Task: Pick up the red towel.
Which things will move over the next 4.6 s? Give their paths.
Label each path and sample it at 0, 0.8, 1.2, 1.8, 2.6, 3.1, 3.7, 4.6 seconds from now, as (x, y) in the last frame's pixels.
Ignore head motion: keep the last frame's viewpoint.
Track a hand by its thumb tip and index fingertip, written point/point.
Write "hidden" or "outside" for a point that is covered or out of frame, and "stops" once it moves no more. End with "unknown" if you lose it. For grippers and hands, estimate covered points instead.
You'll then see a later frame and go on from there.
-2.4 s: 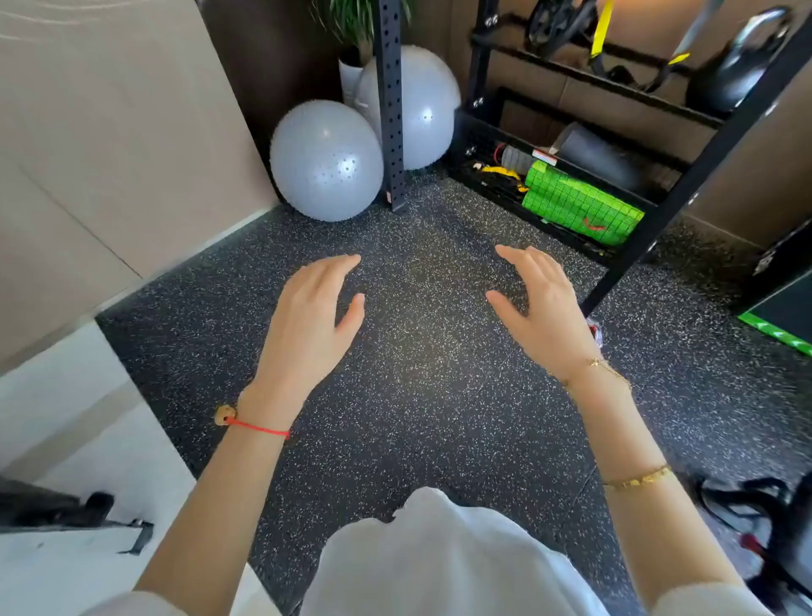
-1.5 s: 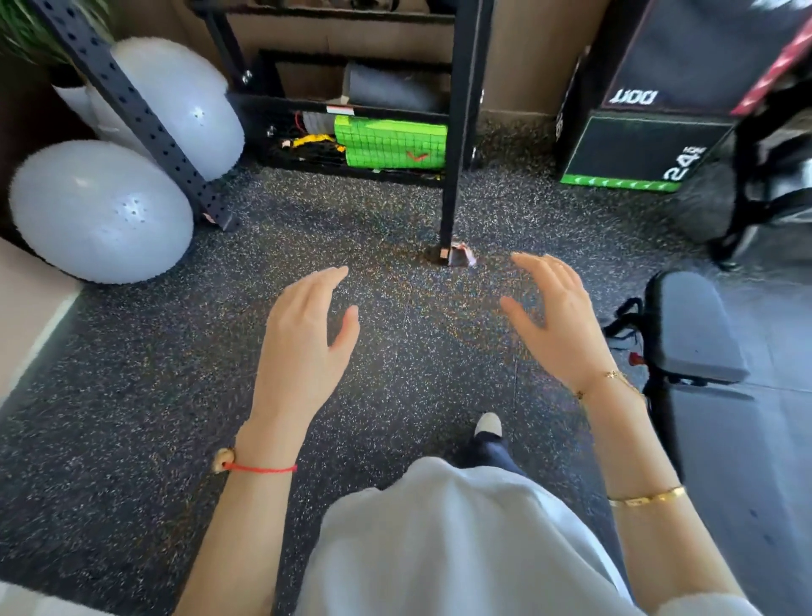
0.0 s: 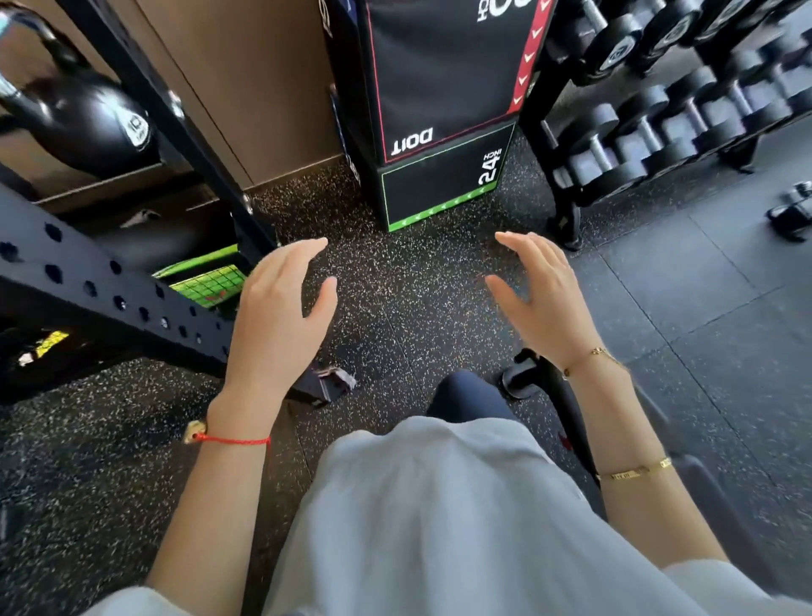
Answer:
left hand: (328, 279)/(323, 241) (405, 24)/(398, 2) outside outside outside outside outside outside
right hand: (492, 276)/(500, 237) (512, 27)/(514, 3) outside outside outside outside outside outside

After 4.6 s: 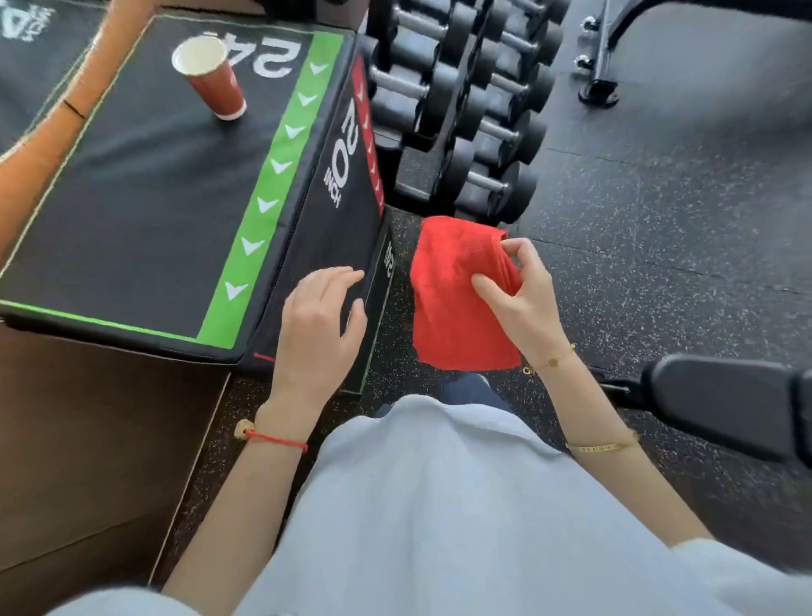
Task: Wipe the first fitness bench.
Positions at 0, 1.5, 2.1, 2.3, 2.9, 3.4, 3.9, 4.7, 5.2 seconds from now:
red towel: (462, 293) outside outside (804, 427) (752, 415) (754, 422) (758, 419) (714, 396) (738, 400)
left hand: (354, 305)/(359, 277) outside (786, 409)/(792, 390) (739, 407)/(745, 391) (697, 389)/(703, 375) (687, 389)/(688, 375) (687, 389)/(690, 377) (662, 385)/(666, 371) (678, 391)/(678, 379)
right hand: (475, 278)/(491, 260) outside outside (809, 420)/outside (761, 408)/(791, 393) (727, 416)/(735, 394) (737, 411)/(740, 389) (693, 389)/(693, 367) (715, 390)/(719, 368)

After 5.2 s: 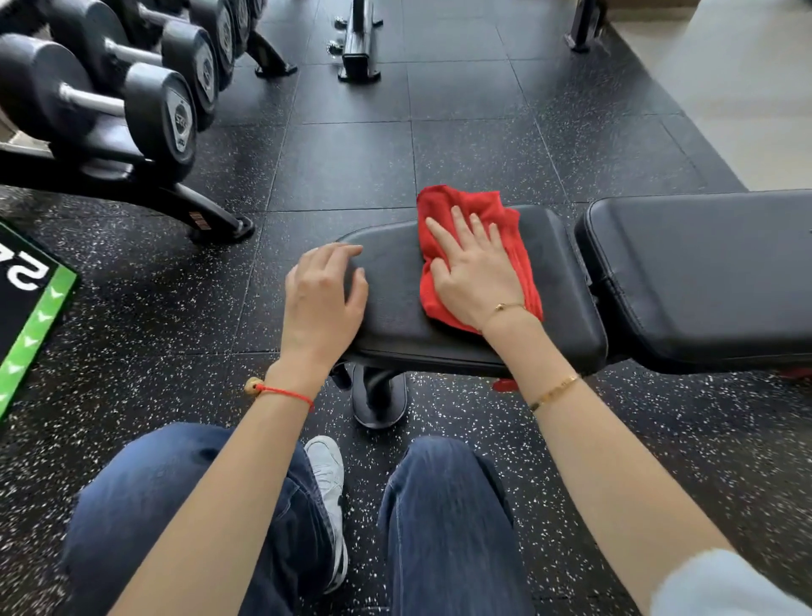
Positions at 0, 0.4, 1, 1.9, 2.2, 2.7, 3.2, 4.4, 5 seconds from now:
red towel: (477, 259) (534, 265) (540, 246) (533, 252) (485, 300) (468, 274) (409, 263) (529, 250) (505, 255)
left hand: (357, 274)/(357, 252) (383, 276)/(382, 256) (382, 278)/(383, 254) (379, 280)/(381, 255) (378, 281)/(381, 255) (377, 280)/(380, 255) (348, 267)/(348, 238) (394, 274)/(396, 254) (395, 278)/(397, 254)
right hand: (438, 257)/(433, 215) (501, 261)/(495, 219) (511, 242)/(508, 203) (498, 249)/(495, 209) (455, 302)/(437, 255) (442, 275)/(425, 233) (376, 262)/(360, 224) (497, 250)/(485, 210) (468, 252)/(460, 214)

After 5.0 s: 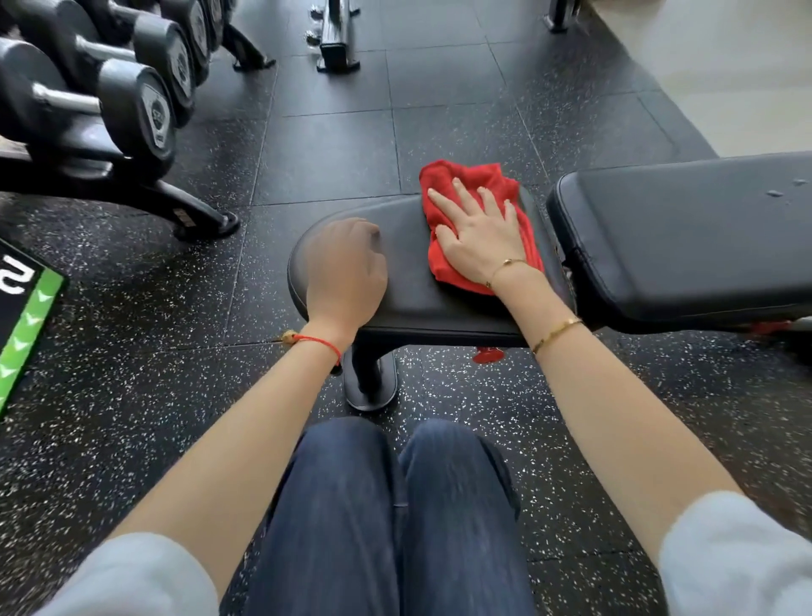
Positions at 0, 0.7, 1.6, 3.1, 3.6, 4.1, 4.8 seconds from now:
red towel: (477, 229) (478, 235) (605, 225) (644, 204) (659, 204) (681, 242) (699, 206)
left hand: (371, 255)/(373, 232) (373, 257)/(373, 234) (498, 261)/(499, 234) (543, 254)/(538, 229) stops
right hand: (441, 227)/(433, 191) (447, 236)/(437, 201) (599, 216)/(585, 181) (617, 205)/(611, 166) (628, 209)/(611, 174) (652, 248)/(629, 211) (668, 204)/(655, 169)

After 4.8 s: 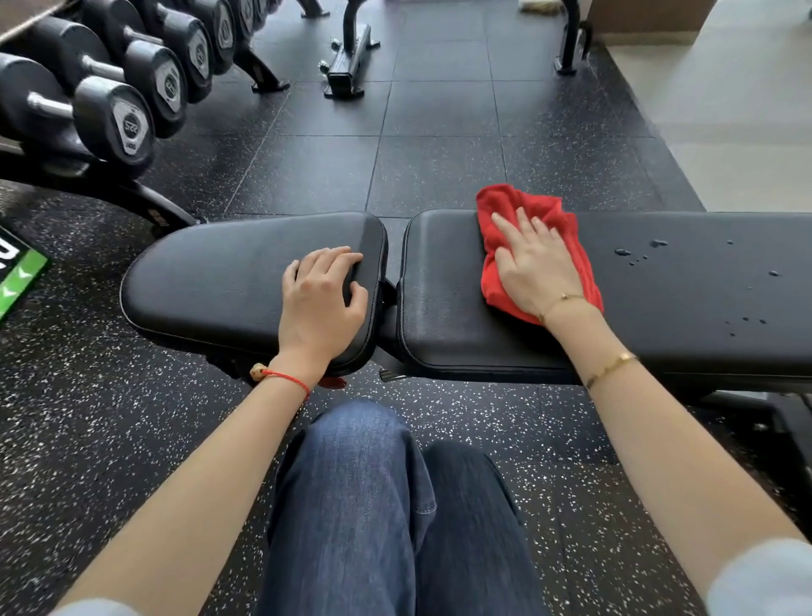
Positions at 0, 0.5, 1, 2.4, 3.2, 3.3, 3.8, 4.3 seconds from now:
red towel: (535, 254) (534, 283) (597, 300) (646, 251) (587, 300) (612, 312) (583, 284) (620, 295)
left hand: (353, 285)/(357, 260) (357, 281)/(361, 256) (486, 285)/(486, 260) (485, 288)/(487, 267) (484, 287)/(486, 263) stops
right hand: (501, 248)/(497, 212) (506, 280)/(495, 239) (566, 291)/(556, 247) (611, 239)/(615, 203) (555, 295)/(546, 251) (586, 307)/(576, 261) (554, 279)/(546, 237) (594, 290)/(582, 248)

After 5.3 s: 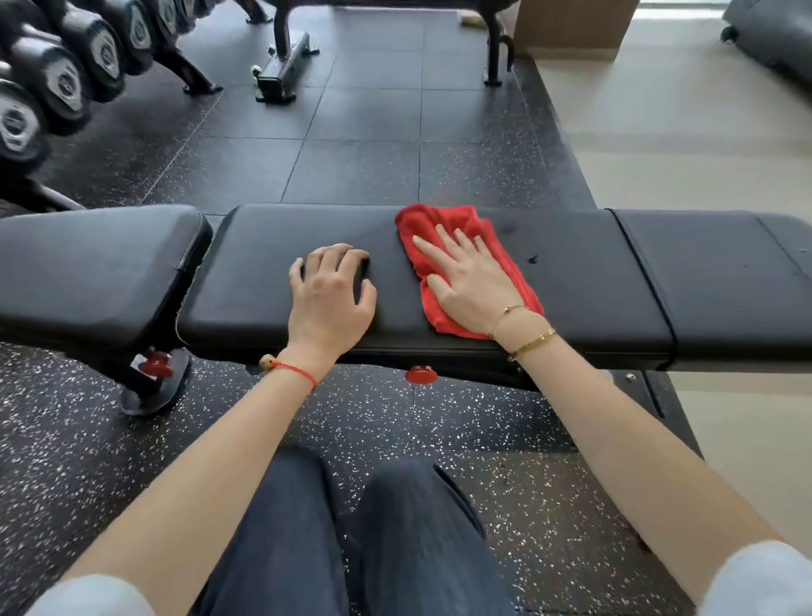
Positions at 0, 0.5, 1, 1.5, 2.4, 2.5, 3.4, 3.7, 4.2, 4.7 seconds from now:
red towel: (463, 271) (496, 248) (532, 241) (560, 264) (507, 258) (497, 282) (512, 251) (414, 238) (433, 241) (499, 239)
right hand: (434, 272)/(420, 233) (464, 245)/(457, 209) (498, 238)/(495, 203) (525, 263)/(519, 224) (477, 254)/(471, 216) (466, 283)/(452, 242) (487, 249)/(476, 213) (390, 243)/(367, 212) (406, 245)/(388, 210) (467, 236)/(461, 201)

